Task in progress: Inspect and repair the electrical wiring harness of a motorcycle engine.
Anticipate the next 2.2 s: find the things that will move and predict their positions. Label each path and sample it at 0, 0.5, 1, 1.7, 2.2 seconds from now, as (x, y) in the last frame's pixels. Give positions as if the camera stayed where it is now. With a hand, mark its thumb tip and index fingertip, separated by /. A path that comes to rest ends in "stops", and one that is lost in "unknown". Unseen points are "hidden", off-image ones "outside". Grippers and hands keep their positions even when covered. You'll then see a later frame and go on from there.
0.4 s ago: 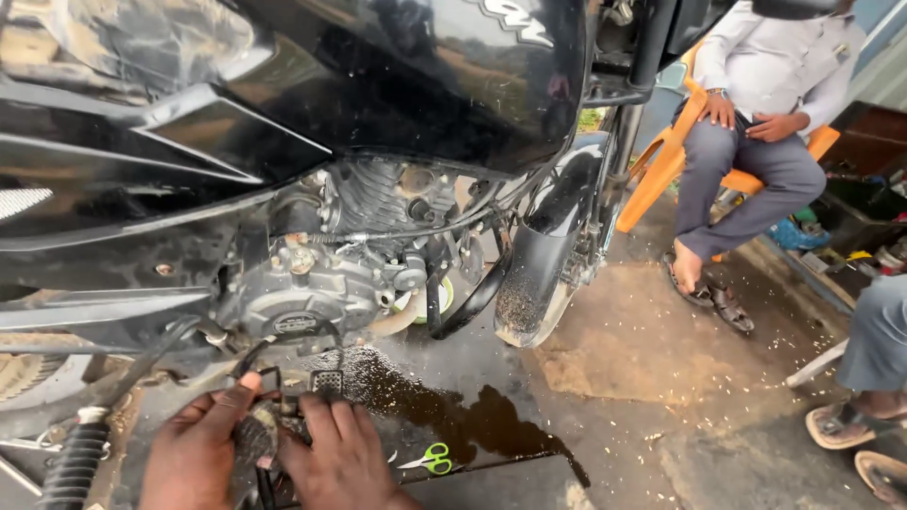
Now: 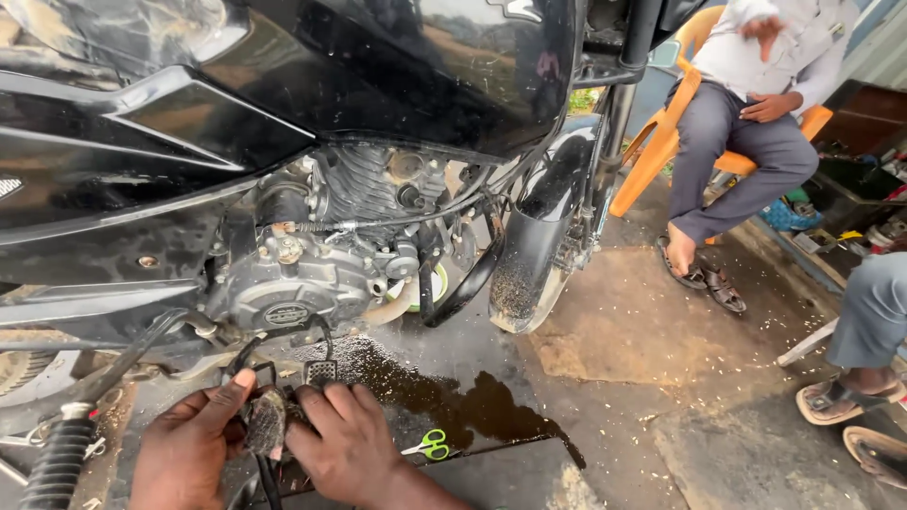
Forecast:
black wiring harness: (264, 468) (259, 457) (256, 441) (273, 443) (279, 437)
dirty grey-brown rag: (268, 422) (259, 412) (320, 359) (356, 400) (327, 397)
left hand: (243, 378)/(249, 394) (235, 374)/(245, 379) (246, 385)/(255, 400) (291, 403)/(291, 403) (293, 394)/(301, 396)
right hand: (296, 446)/(297, 429) (278, 453)/(289, 433) (312, 387)/(318, 364) (355, 339)/(353, 336) (298, 420)/(312, 369)

